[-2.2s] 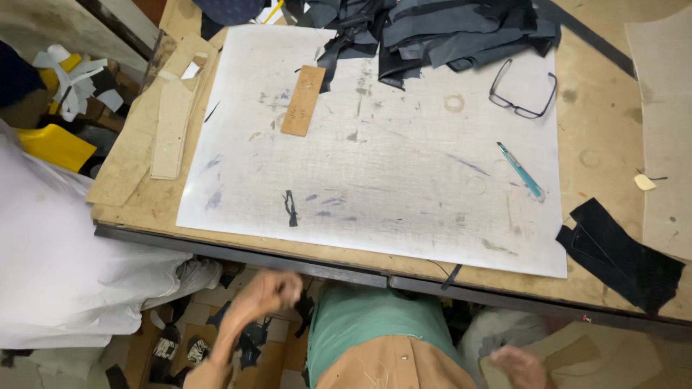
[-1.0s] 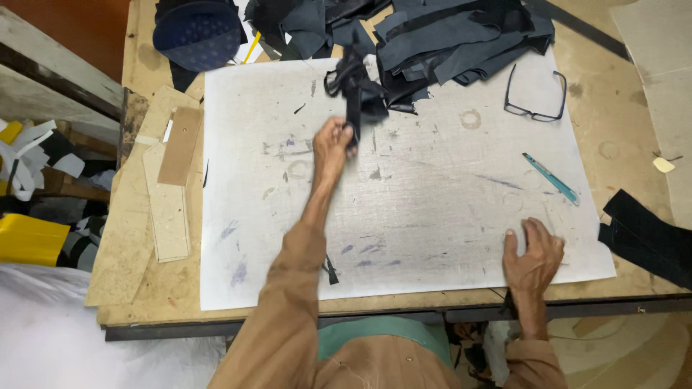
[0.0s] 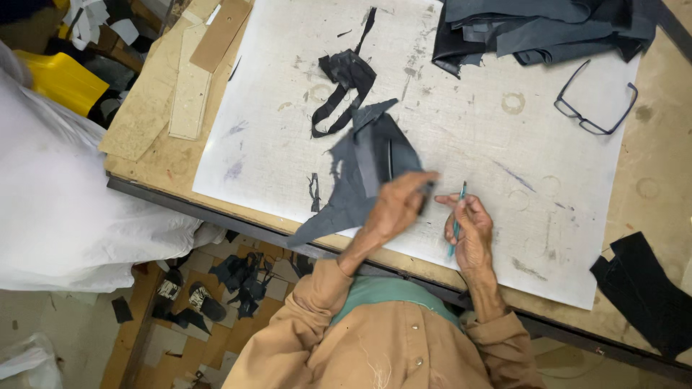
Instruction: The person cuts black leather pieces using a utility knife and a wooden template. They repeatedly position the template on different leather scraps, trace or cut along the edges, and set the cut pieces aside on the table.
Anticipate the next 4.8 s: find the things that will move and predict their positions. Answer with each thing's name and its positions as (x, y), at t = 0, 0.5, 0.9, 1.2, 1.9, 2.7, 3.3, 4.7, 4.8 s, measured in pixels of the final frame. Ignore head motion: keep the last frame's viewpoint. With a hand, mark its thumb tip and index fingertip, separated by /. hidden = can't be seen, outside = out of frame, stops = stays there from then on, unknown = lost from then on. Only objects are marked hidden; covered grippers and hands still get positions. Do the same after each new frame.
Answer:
teal utility knife: (457, 219) (618, 231) (582, 271) (595, 340) (611, 364) (645, 323) (565, 261) (520, 257) (513, 246)
crumpled black leather scrap: (346, 76) (346, 75) (352, 86) (371, 64) outside hidden hidden hidden hidden
large blue-grey leather piece: (355, 178) (565, 180) (550, 209) (550, 209) (547, 216) (575, 135) stops
black leather scrap with pointed tail: (395, 151) (415, 171) (415, 171) (415, 171) (415, 171) (415, 171) (399, 173) (423, 229) (423, 230)
left hand: (427, 188)/(434, 173) (328, 130)/(333, 123) (360, 98)/(354, 66) (363, 53)/(367, 47) (500, 236)/(508, 198) (513, 139)/(524, 103) (377, 150)/(365, 138) (381, 202)/(371, 191) (383, 203)/(372, 195)
right hand: (463, 200)/(453, 199) (634, 206)/(637, 211) (611, 258)/(598, 256) (604, 315)/(602, 316) (608, 333)/(610, 332) (622, 315)/(626, 314) (543, 253)/(545, 247) (504, 247)/(500, 246) (490, 238)/(498, 231)

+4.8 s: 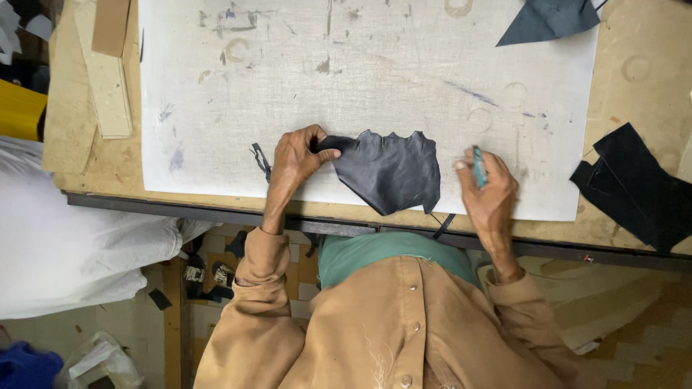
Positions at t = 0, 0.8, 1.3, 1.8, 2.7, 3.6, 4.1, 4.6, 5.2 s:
rectangular wooden template: (111, 22) (111, 22) (111, 22) (111, 22) hidden (111, 7) (366, 120) (381, 129) (384, 130)
teal utility knife: (479, 169) (457, 136) (443, 138) (449, 148) (553, 177) (462, 247) (466, 191) (446, 142) (454, 141)
black leather scrap with pointed tail: (389, 171) (381, 126) (382, 129) (386, 131) (380, 122) (372, 129) stops
left hand: (338, 153)/(326, 147) (363, 129)/(362, 118) (364, 129)/(357, 102) (364, 132)/(351, 100) (380, 134)/(365, 94) (87, 17)/(93, 27) (321, 145)/(326, 136) (331, 152)/(324, 129) (342, 153)/(343, 129)
right hand: (455, 165)/(464, 154) (429, 134)/(436, 131) (417, 140)/(425, 139) (434, 141)/(441, 152) (562, 168)/(555, 158) (468, 235)/(472, 226) (473, 174)/(470, 168) (436, 148)/(439, 130) (442, 148)/(446, 130)

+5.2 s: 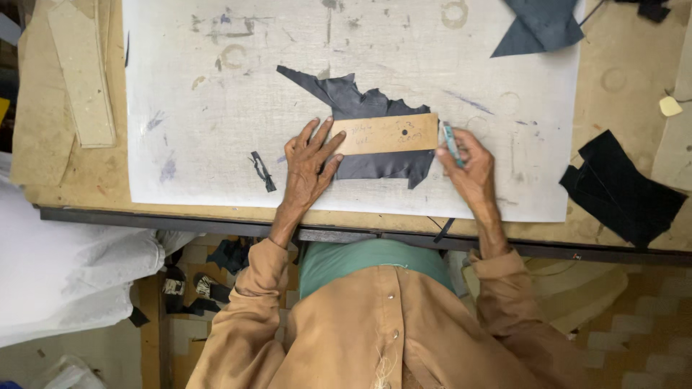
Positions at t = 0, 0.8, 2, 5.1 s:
rectangular wooden template: (384, 134) (404, 141) (387, 139) (353, 226)
teal utility knife: (452, 145) (406, 117) (452, 185) hidden
left hand: (342, 158)/(343, 134) (408, 204)/(394, 164) (407, 157)/(424, 139) (307, 226)/(324, 216)
right hand: (440, 151)/(444, 134) (360, 129)/(344, 120) (448, 177)/(449, 158) unknown

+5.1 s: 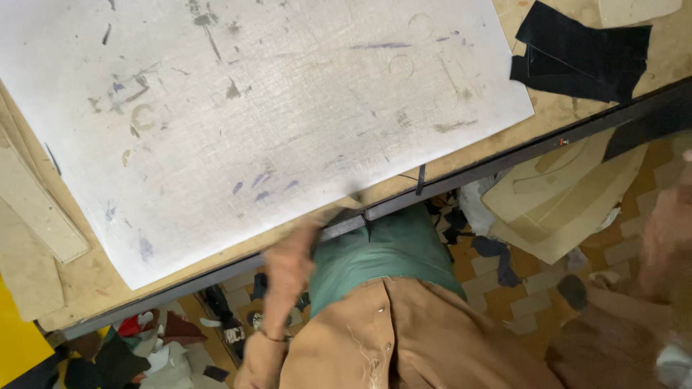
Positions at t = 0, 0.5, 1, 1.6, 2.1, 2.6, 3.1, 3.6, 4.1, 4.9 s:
rectangular wooden template: (328, 214) (426, 210) (442, 255) (309, 179) (363, 124) (425, 39) (428, 43) (428, 43) (424, 36) (424, 36)
teal utility knife: hidden outside (680, 229) (667, 123) (494, 111) (463, 83) (475, 91) (475, 94) (476, 82) (364, 150)
rectangular black leather piece: hidden (638, 102) (678, 195) (595, 36) (563, 41) stops
triangular black leather scrap: hidden hidden hidden hidden hidden hidden hidden outside (115, 15) (307, 139)
long ragged grey leather strip: hidden hidden hidden hidden hidden hidden hidden outside outside (152, 65)
left hand: (289, 234)/(298, 218) (384, 233)/(402, 218) (388, 255)/(406, 245) (298, 195)/(287, 181) (341, 149)/(334, 136) (300, 117)/(274, 97) outside outside (187, 57)/(176, 55) (324, 181)/(332, 183)

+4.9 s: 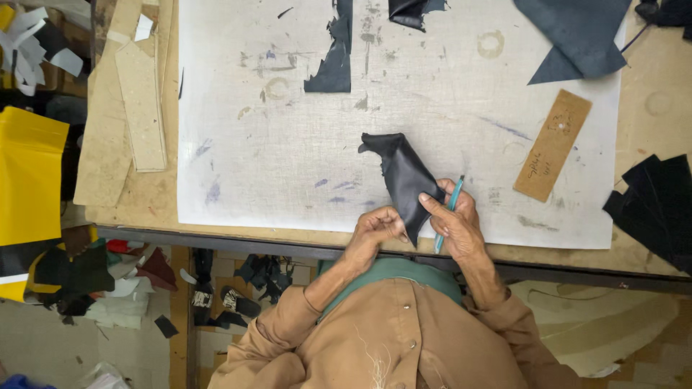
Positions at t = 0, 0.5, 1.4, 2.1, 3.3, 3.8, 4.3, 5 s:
rectangular wooden template: (552, 146) (552, 146) (552, 146) (553, 141) (399, 174) (399, 174) (387, 172) (392, 171)
teal utility knife: (450, 212) (475, 188) (465, 162) (560, 180) (473, 201) (459, 205) (465, 190) (474, 168)
triangular black leather scrap: (405, 178) (380, 164) (382, 158) (392, 166) (384, 150) stops
left hand: (398, 218)/(402, 223) (349, 161)/(318, 126) (345, 146)/(334, 141) (406, 213)/(373, 158) (350, 195)/(351, 181) (350, 187)/(353, 179) (411, 216)/(395, 181) (418, 226)/(408, 188)
right hand: (427, 195)/(433, 191) (438, 193)/(438, 159) (440, 163)/(445, 154) (521, 182)/(569, 173) (457, 202)/(465, 186) (443, 201)/(448, 196) (436, 162)/(423, 152) (422, 164)/(415, 155)

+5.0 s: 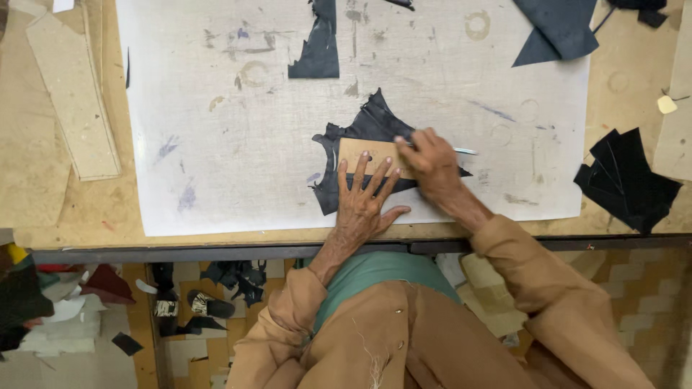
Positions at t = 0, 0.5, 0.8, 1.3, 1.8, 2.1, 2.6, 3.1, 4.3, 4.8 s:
rectangular wooden template: (385, 159) (396, 163) (393, 161) (397, 162) (395, 161) (395, 162) (397, 162) (400, 161) (472, 148) (432, 159)
teal utility knife: (460, 150) (452, 176) (444, 172) (431, 236) hidden hidden hidden hidden hidden (687, 276)
triangular black leather scrap: (371, 132) (371, 132) (371, 132) (371, 132) (371, 132) (371, 132) (371, 132) (371, 132) (493, 243) hidden
rectangular black leather piece: hidden hidden hidden hidden hidden hidden hidden hidden (659, 311) (640, 180)
left hand: (408, 212)/(396, 174) (412, 195)/(418, 165) (403, 179)/(426, 163) (395, 166)/(396, 165) (383, 155)/(412, 161) (393, 159)/(416, 163) (391, 156)/(412, 159) (377, 166)/(399, 163) (401, 183)/(419, 173) (373, 170)/(377, 155)
right hand: (408, 149)/(401, 140) (451, 165)/(452, 157) (441, 163)/(445, 152) (422, 217)/(421, 202) (348, 160)/(349, 160) (347, 206)/(351, 178) (374, 196)/(347, 175) (477, 203)/(456, 188) (642, 320)/(663, 308) (654, 229)/(678, 207)

